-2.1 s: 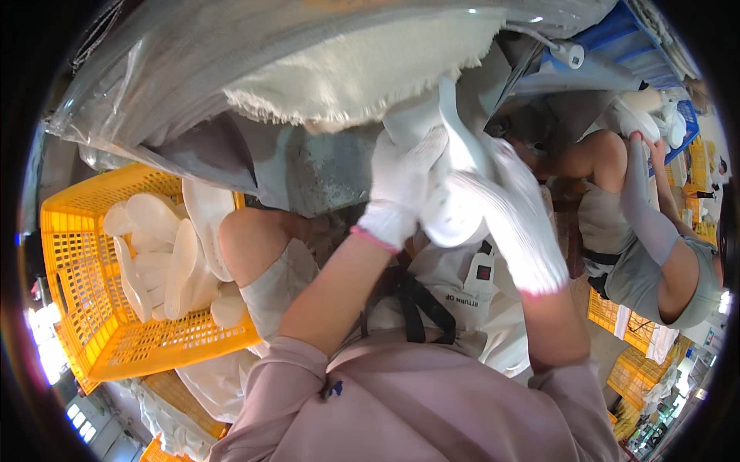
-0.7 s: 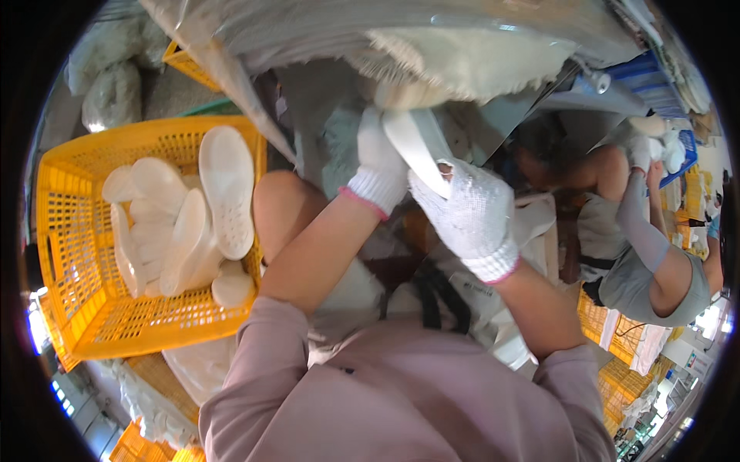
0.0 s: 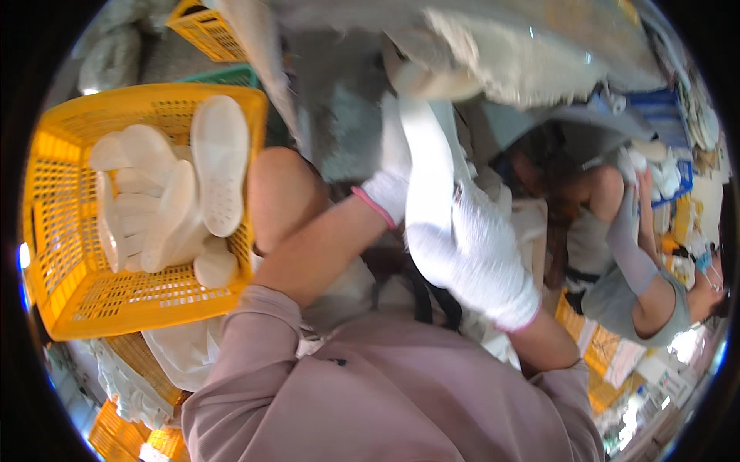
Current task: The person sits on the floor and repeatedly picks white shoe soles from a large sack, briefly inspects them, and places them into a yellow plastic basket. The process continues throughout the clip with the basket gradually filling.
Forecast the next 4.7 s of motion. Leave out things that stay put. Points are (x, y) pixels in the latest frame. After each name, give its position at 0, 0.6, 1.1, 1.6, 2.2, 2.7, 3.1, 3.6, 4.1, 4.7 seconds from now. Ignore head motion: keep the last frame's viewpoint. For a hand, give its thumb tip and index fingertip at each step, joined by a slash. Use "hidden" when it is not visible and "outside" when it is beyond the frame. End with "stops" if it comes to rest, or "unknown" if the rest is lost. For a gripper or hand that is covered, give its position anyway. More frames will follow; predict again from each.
white shoe sole: (430, 173) (428, 141) (429, 117) (444, 201) (456, 194) (554, 348) (520, 335) (512, 336) stops
white shoe sole: (220, 165) (220, 165) (220, 165) (220, 165) (220, 165) (220, 165) (220, 165) (220, 165) (182, 174) (496, 216)
left hand: (386, 92)/(444, 111) (428, 105)/(435, 100) (401, 100)/(408, 96) (395, 96)/(435, 104) (398, 99)/(427, 97) (416, 160)/(412, 162) (387, 165)/(378, 164) (349, 204)/(346, 189) (186, 173)/(182, 168) (479, 154)/(475, 146)
right hand: (415, 220)/(424, 183) (414, 159)/(435, 132) (403, 135)/(418, 124) (415, 205)/(412, 139) (471, 215)/(475, 191) (518, 347)/(528, 348) (507, 339)/(513, 343) (502, 323)/(505, 321) (548, 313)/(557, 303) (518, 289)/(538, 267)

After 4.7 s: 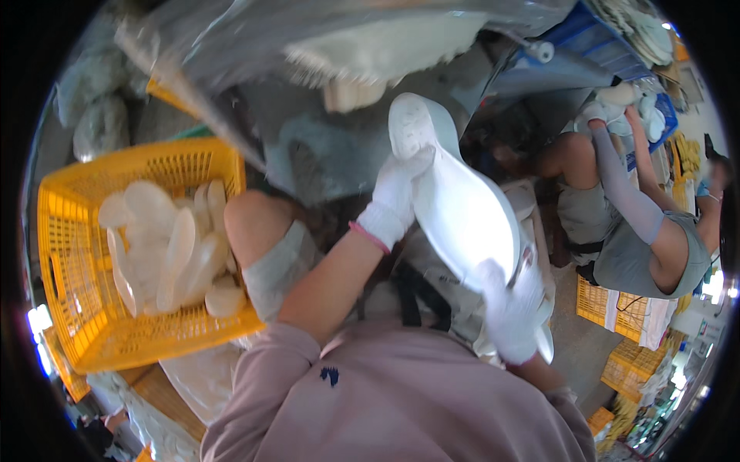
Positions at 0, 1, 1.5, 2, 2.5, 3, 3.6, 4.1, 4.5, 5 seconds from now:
white shoe sole: (453, 196) (429, 76) (408, 105) (388, 136) (368, 167) (375, 126) (375, 127) (373, 177) (380, 170) (364, 128)
left hand: (426, 145)/(427, 140) (411, 87)/(426, 89) (344, 101)/(353, 100) (491, 150)/(490, 153) (327, 134)/(366, 128) (360, 107)/(387, 101) (371, 109)/(388, 112) (343, 96)/(382, 101) (333, 114)/(372, 107) (332, 109)/(361, 109)
right hand: (496, 262)/(514, 236) (448, 127)/(455, 111) (407, 82)/(407, 86) (414, 163)/(419, 151) (378, 230)/(371, 203) (371, 150)/(383, 143) (366, 148)/(381, 146) (338, 154)/(342, 151) (379, 224)/(392, 196) (344, 144)/(358, 128)

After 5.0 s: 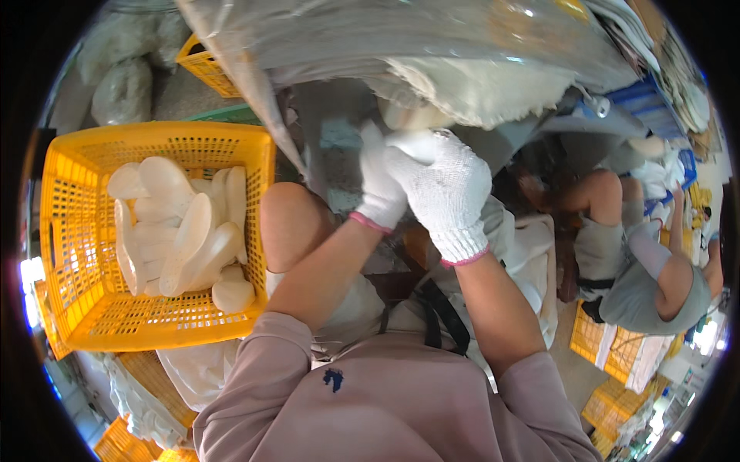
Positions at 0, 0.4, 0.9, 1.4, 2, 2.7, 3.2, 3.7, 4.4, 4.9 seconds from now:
white shoe sole: (414, 146) (428, 214) (428, 222) (419, 155) (439, 170) (434, 186) (401, 208) (536, 350) hidden hidden
white shoe sole: (187, 244) (187, 244) (187, 244) (187, 244) (187, 244) (187, 244) (187, 244) (187, 244) (256, 269) (520, 220)
left hand: (381, 118)/(409, 123) (384, 127)/(420, 130) (370, 128)/(423, 136) (379, 114)/(439, 119) (404, 133)/(441, 128) (381, 124)/(425, 119) (376, 119)/(399, 123) (433, 224)/(429, 217) (336, 263)/(340, 240) (485, 163)/(486, 160)
right hand: (395, 161)/(411, 147) (405, 192)/(417, 152) (418, 233)/(425, 203) (422, 208)/(433, 196) (424, 237)/(428, 196) (430, 235)/(438, 212) (434, 244)/(456, 207) (482, 334)/(499, 322) (486, 283)/(474, 253) (526, 286)/(542, 264)

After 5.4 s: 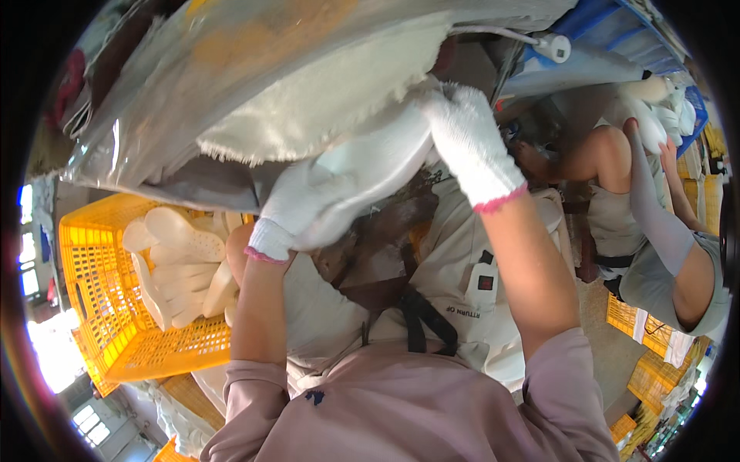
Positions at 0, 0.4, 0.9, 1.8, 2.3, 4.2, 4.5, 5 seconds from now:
white shoe sole: (364, 167) (460, 129) (381, 209) (357, 172) (388, 239) (339, 159) (351, 199) (346, 160)
left hand: (356, 174)/(349, 155) (422, 99)/(427, 107) (387, 193)/(378, 178) (346, 136)/(376, 128) (365, 139)/(394, 142) (338, 145)/(344, 143) (343, 149)/(339, 145) (336, 144)/(350, 140)
right hand: (418, 109)/(418, 116) (470, 166)/(494, 123) (419, 104)/(433, 99) (349, 199)/(358, 189) (340, 216)/(348, 206) (323, 177)/(341, 160) (321, 171)/(339, 160) (328, 184)/(343, 158)

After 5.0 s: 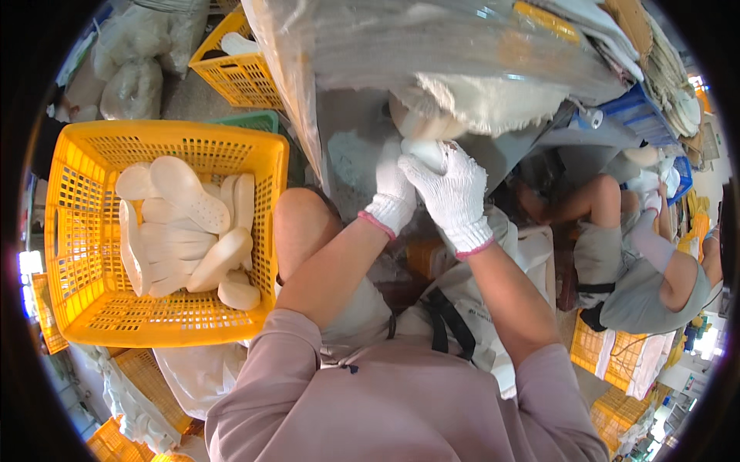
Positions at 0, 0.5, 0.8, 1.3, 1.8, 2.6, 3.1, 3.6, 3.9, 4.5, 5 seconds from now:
white shoe sole: (425, 156) (435, 202) (432, 170) (430, 207) (442, 179) (449, 224) (442, 217) (454, 239) (450, 236) (495, 204) (488, 191)
left hand: (398, 142)/(408, 143) (385, 130)/(419, 130) (374, 112)/(408, 101) (379, 147)/(439, 154) (395, 140)/(462, 142) (390, 142)/(422, 146) (396, 136)/(409, 141) (408, 156)/(432, 154) (416, 170)/(436, 167) (485, 160)/(493, 148) (482, 148)/(474, 134)
right hand: (406, 171)/(422, 153) (428, 248)/(434, 218) (434, 200)/(441, 190) (443, 255)/(443, 238) (444, 223)/(437, 190) (445, 296)/(455, 274) (445, 262)/(458, 235) (447, 324)/(461, 292) (450, 272)/(483, 226) (500, 193)/(508, 168) (502, 183)/(496, 166)

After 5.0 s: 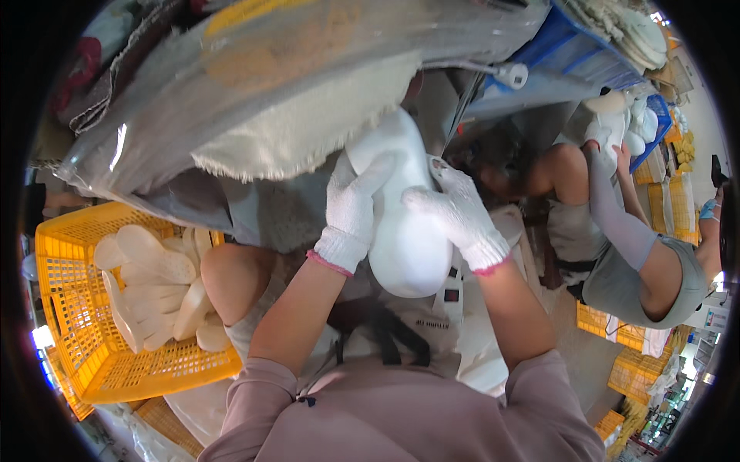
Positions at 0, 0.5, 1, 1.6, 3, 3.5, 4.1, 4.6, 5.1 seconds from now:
white shoe sole: (401, 199) (405, 198) (383, 238) (360, 240) (351, 265) (461, 259) (498, 362) (506, 357) (514, 352)
left hand: (381, 153)/(377, 136) (386, 153)/(383, 135) (319, 177)/(353, 165) (313, 155)/(329, 157) (297, 177)/(332, 171) (314, 188)/(336, 200) (219, 262)/(220, 243) (181, 252)/(171, 249) (147, 256)/(146, 252)
right hand: (410, 187)/(408, 166) (414, 185)/(416, 164) (383, 261)/(399, 210) (321, 210)/(333, 197) (341, 269)/(344, 241) (476, 298)/(484, 269) (537, 335)/(548, 333) (467, 301)/(472, 291) (513, 350)/(532, 351)

